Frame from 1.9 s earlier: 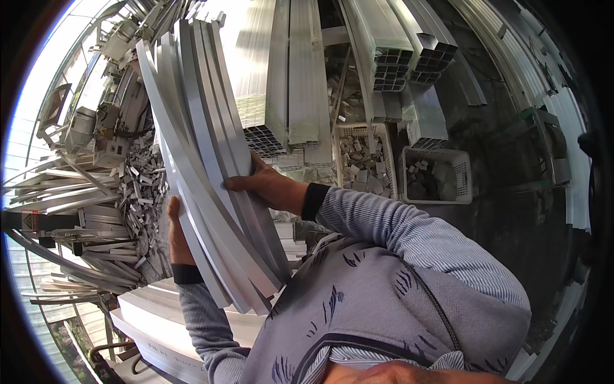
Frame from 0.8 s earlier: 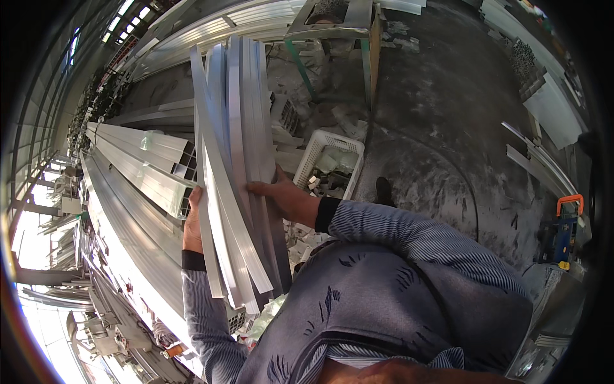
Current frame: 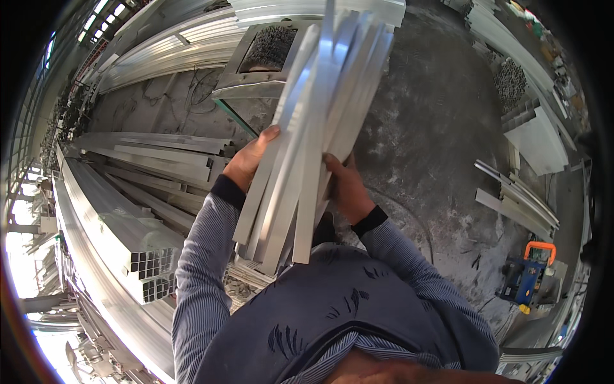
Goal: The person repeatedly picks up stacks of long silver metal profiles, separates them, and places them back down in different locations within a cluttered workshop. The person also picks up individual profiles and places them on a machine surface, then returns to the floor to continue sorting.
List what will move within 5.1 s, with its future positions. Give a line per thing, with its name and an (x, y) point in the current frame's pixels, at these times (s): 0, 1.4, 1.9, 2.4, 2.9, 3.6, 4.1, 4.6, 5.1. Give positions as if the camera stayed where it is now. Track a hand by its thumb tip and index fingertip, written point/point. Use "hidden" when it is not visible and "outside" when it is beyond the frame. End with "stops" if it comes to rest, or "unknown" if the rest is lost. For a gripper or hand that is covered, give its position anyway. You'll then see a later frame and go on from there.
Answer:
bundle of long silver metal profiles: (315, 139) (302, 187) (286, 228) (279, 232) (277, 233) (265, 240) stops
left hand: (277, 126)/(292, 142) (299, 200)/(282, 208) (290, 237)/(285, 244) (275, 245)/(274, 250) (273, 246)/(273, 254) (298, 253)/(296, 265) (367, 253)/(371, 257) (341, 316)/(335, 319) (310, 369)/(306, 368)
right hand: (324, 157)/(333, 141) (323, 176)/(311, 176) (305, 216)/(300, 215) (292, 225)/(286, 217) (294, 222)/(288, 208) (308, 201)/(302, 190) (320, 180)/(314, 177) (303, 215)/(297, 209) (294, 255)/(288, 252)

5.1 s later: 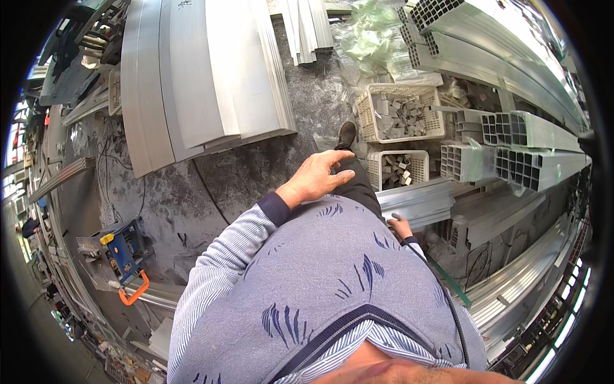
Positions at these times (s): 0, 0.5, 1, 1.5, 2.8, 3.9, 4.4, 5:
left hand: (353, 175)/(351, 155) (379, 76)/(369, 71) (361, 36)/(354, 38) (314, 39)/(308, 44) (322, 44)/(318, 43) (292, 45)/(289, 57) (291, 40)/(281, 50) (290, 41)/(287, 44)
right hand: (388, 220)/(390, 212) (415, 116)/(415, 112) (404, 89)/(404, 90) (360, 46)/(359, 48) (317, 35)/(320, 34) (323, 31)/(324, 31) stops

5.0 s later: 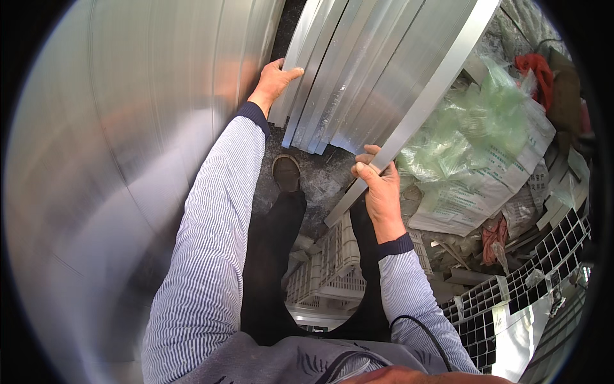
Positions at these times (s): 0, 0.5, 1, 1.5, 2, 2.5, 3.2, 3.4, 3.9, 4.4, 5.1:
bundle of long silver metal profiles: (302, 48) (336, 43) (332, 59) (319, 69) (311, 84) (334, 73) (362, 75) (360, 67) (358, 56) (346, 54) (334, 78)
single long silver metal profile: (427, 101) (433, 98) (441, 100) (414, 78) (410, 89) (413, 87) hidden hidden hidden hidden hidden
left hand: (302, 72)/(296, 65) (334, 111)/(328, 101) (368, 129)/(356, 115) (330, 107)/(342, 99) (305, 68)/(298, 56) (324, 106)/(315, 91) (358, 90)/(341, 87) (356, 88)/(339, 84) (348, 79)/(336, 83) (335, 72)/(328, 75) (339, 76)/(325, 76)
right hand: (359, 165)/(366, 149) (364, 160)/(372, 143) (385, 140)/(398, 128) (366, 107)/(422, 96) (366, 105)/(419, 94) (363, 104)/(418, 94) (348, 110)/(384, 92) (348, 113)/(379, 85) (340, 104)/(368, 92) (337, 99)/(355, 94) (325, 143)/(325, 141)

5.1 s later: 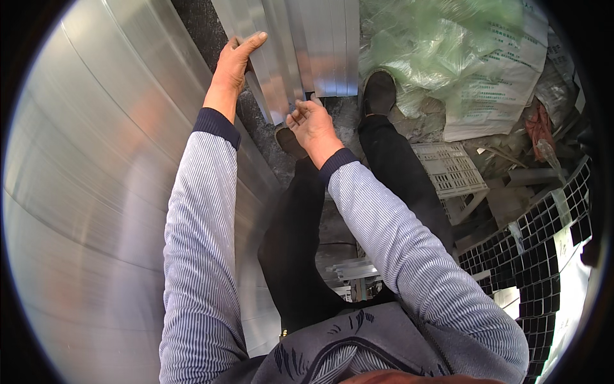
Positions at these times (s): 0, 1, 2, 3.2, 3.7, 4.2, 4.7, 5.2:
bundle of long silver metal profiles: (261, 38) (250, 44) outside hidden outside outside (422, 381) (392, 366)
left hand: (263, 34)/(258, 41) (241, 41)/(251, 41) outside/(259, 320) unknown
right hand: (302, 100)/(302, 98) (286, 100)/(276, 81) outside/(329, 339) unknown

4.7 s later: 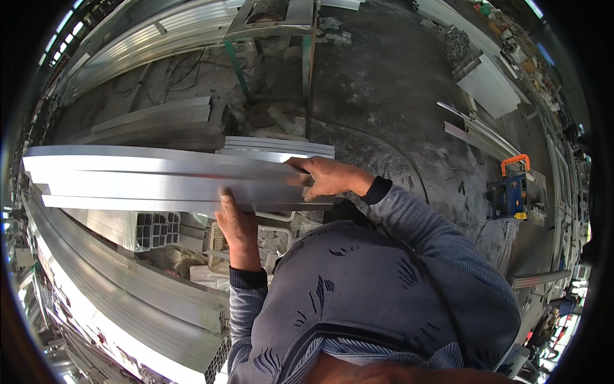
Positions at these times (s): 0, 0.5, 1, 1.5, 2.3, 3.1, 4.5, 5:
bundle of long silver metal profiles: (173, 180) (252, 103) (308, 103) (281, 135) (278, 157) (274, 154) (280, 163) (280, 163)
left hand: (219, 192)/(229, 177) (257, 111)/(265, 109) (307, 110)/(318, 118) (282, 140)/(289, 152) (288, 167)/(276, 173) (279, 183)/(270, 190) (344, 197)/(340, 204) (359, 201)/(354, 209)
right hand: (307, 198)/(280, 168) (336, 130)/(317, 109) (359, 108)/(345, 108) (323, 137)/(315, 137) (318, 145)/(308, 141) (326, 148)/(313, 141) (337, 134)/(327, 136) (350, 106)/(339, 105)

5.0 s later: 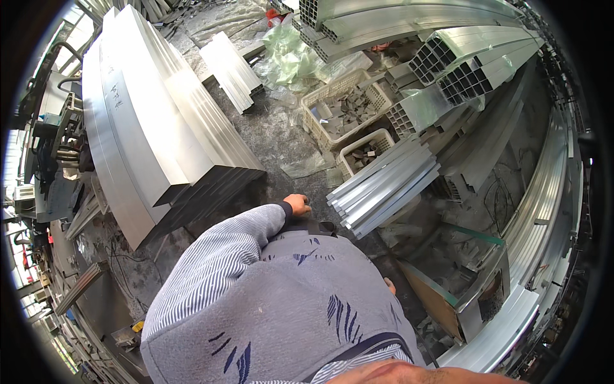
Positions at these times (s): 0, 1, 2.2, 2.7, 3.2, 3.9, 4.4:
left hand: (310, 209)/(306, 201) (287, 208)/(282, 203) (273, 203)/(271, 197) (274, 202)/(272, 197) (279, 202)/(277, 197) (306, 158)/(305, 154) (258, 134)/(254, 136)
right hand: (378, 283)/(385, 277) (369, 276)/(376, 272) (347, 295)/(355, 293) (343, 288)/(351, 285) (347, 280)/(353, 278) (367, 243)/(367, 239) (371, 141)/(374, 138)

